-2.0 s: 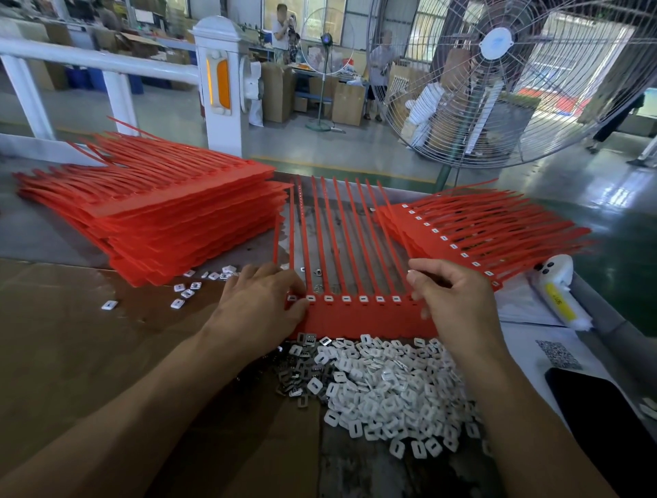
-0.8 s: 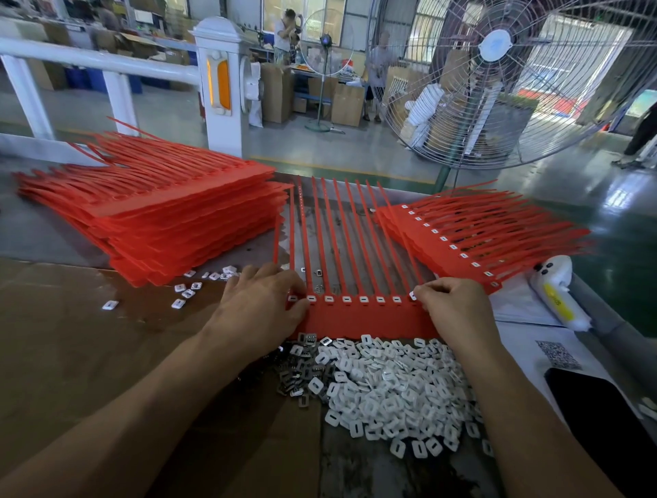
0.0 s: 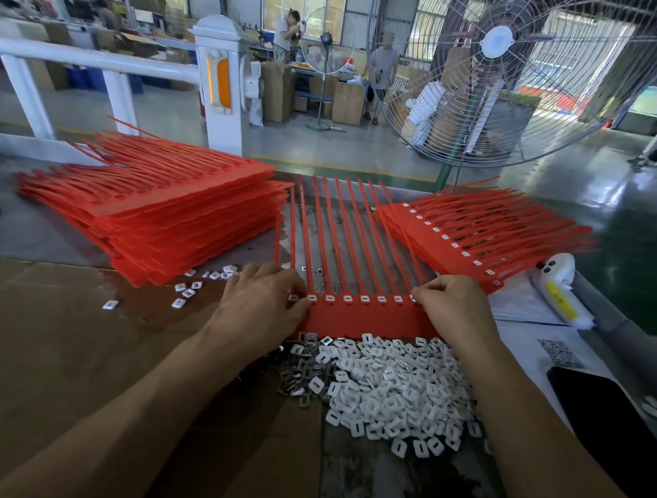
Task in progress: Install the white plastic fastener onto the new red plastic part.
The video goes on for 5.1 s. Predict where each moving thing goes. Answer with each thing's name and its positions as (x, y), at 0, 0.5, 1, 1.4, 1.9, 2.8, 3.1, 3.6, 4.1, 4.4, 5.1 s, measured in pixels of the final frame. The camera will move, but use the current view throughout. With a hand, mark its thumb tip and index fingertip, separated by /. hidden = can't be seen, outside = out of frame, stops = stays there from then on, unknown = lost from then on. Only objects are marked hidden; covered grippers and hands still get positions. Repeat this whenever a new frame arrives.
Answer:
small white plastic fastener: hidden hidden hidden hidden (365, 337) (369, 310) (373, 304) (405, 289) (434, 275) (430, 290) (421, 297)
right hand: (415, 290)/(415, 299) (419, 288)/(416, 294) (420, 289)/(416, 293) (420, 285)/(415, 291) (359, 338)/(362, 328) (368, 307)/(358, 306) (368, 307)/(360, 296) (389, 287)/(383, 289) (437, 273)/(434, 278) (437, 280)/(430, 290) (424, 289)/(422, 298)

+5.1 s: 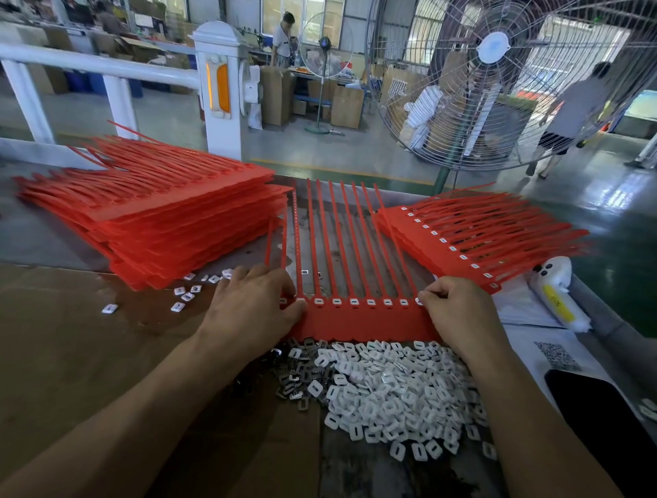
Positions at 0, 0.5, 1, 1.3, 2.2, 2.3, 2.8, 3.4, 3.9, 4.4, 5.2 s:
left hand: (309, 297)/(296, 288) (309, 297)/(296, 288) (309, 298)/(296, 288) (309, 298)/(296, 288) (309, 298)/(295, 289) (309, 299)/(295, 290) (309, 297)/(295, 288) (309, 296)/(296, 289) (309, 296)/(310, 280) (314, 295)/(329, 288) (294, 281)/(292, 273)
right hand: (422, 292)/(420, 302) (418, 294)/(420, 299) (425, 292)/(423, 300) (424, 293)/(424, 300) (429, 296)/(427, 309) (430, 299)/(426, 309) (417, 294)/(417, 302) (411, 287)/(421, 296) (374, 301)/(351, 291) (367, 304)/(346, 291) (353, 313)/(332, 292)

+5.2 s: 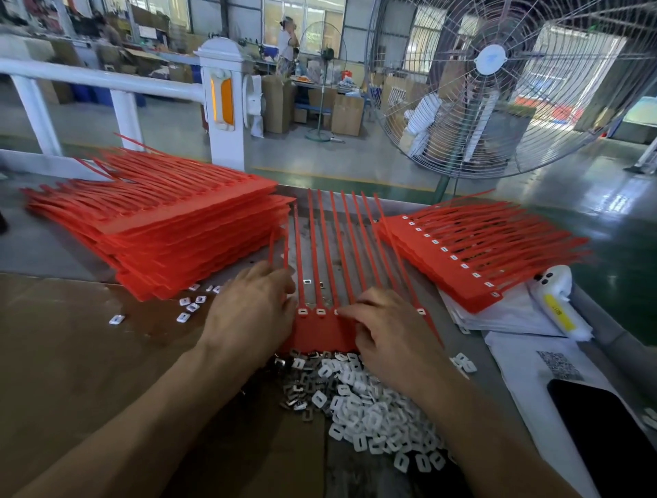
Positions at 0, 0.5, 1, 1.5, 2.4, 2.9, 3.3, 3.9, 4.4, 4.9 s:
red plastic seal tie strip: (343, 299) (342, 300) (343, 300) (342, 300) (356, 297) (368, 290) (376, 275) (365, 276) (353, 279) (355, 267)
small white plastic fastener: (404, 312) (404, 312) (404, 312) (404, 312) (419, 291) (433, 287) (447, 278) (431, 285) (416, 285) (416, 272)
small white plastic fastener: (421, 312) (421, 312) (421, 312) (427, 301) (437, 282) (452, 280) (468, 271) (451, 281) (434, 282) (434, 268)
left hand: (298, 292)/(296, 284) (290, 299)/(275, 299) (291, 301)/(276, 302) (290, 297)/(275, 301) (298, 285)/(300, 284) (307, 286)/(317, 274) (305, 275)/(319, 263) (290, 277)/(284, 250) (284, 285)/(292, 267) (284, 281)/(286, 259)
right hand: (356, 323)/(335, 302) (352, 321)/(331, 304) (350, 330)/(332, 303) (417, 300)/(410, 294) (424, 283)/(421, 279) (440, 281)/(436, 275) (457, 271)/(453, 264) (436, 275)/(433, 275) (408, 295)/(402, 297) (407, 291)/(401, 292)

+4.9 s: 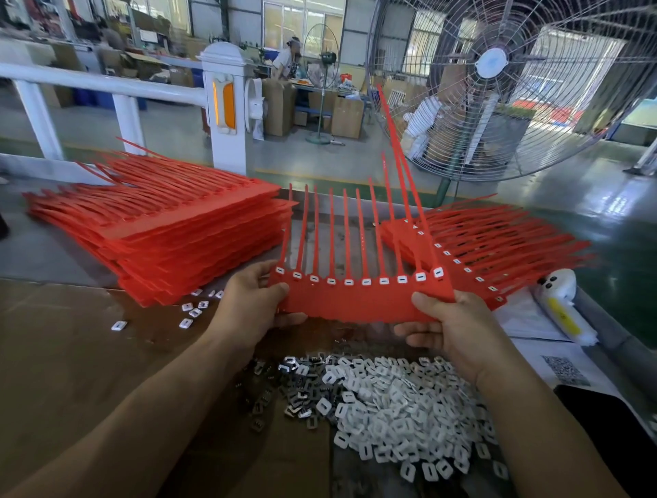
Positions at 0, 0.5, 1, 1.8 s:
red plastic seal tie strip: (358, 271) (433, 235) (422, 225) (452, 234)
small white plastic fastener: (420, 276) (476, 254) (465, 247) (487, 264)
small white plastic fastener: (438, 272) (495, 260) (485, 253) (502, 274)
left hand: (287, 285)/(290, 263) (297, 280)/(298, 266) (305, 284)/(308, 274) (306, 286)/(313, 279)
right hand: (411, 295)/(405, 296) (453, 267)/(448, 265) (444, 259)/(438, 257) (462, 271)/(450, 256)

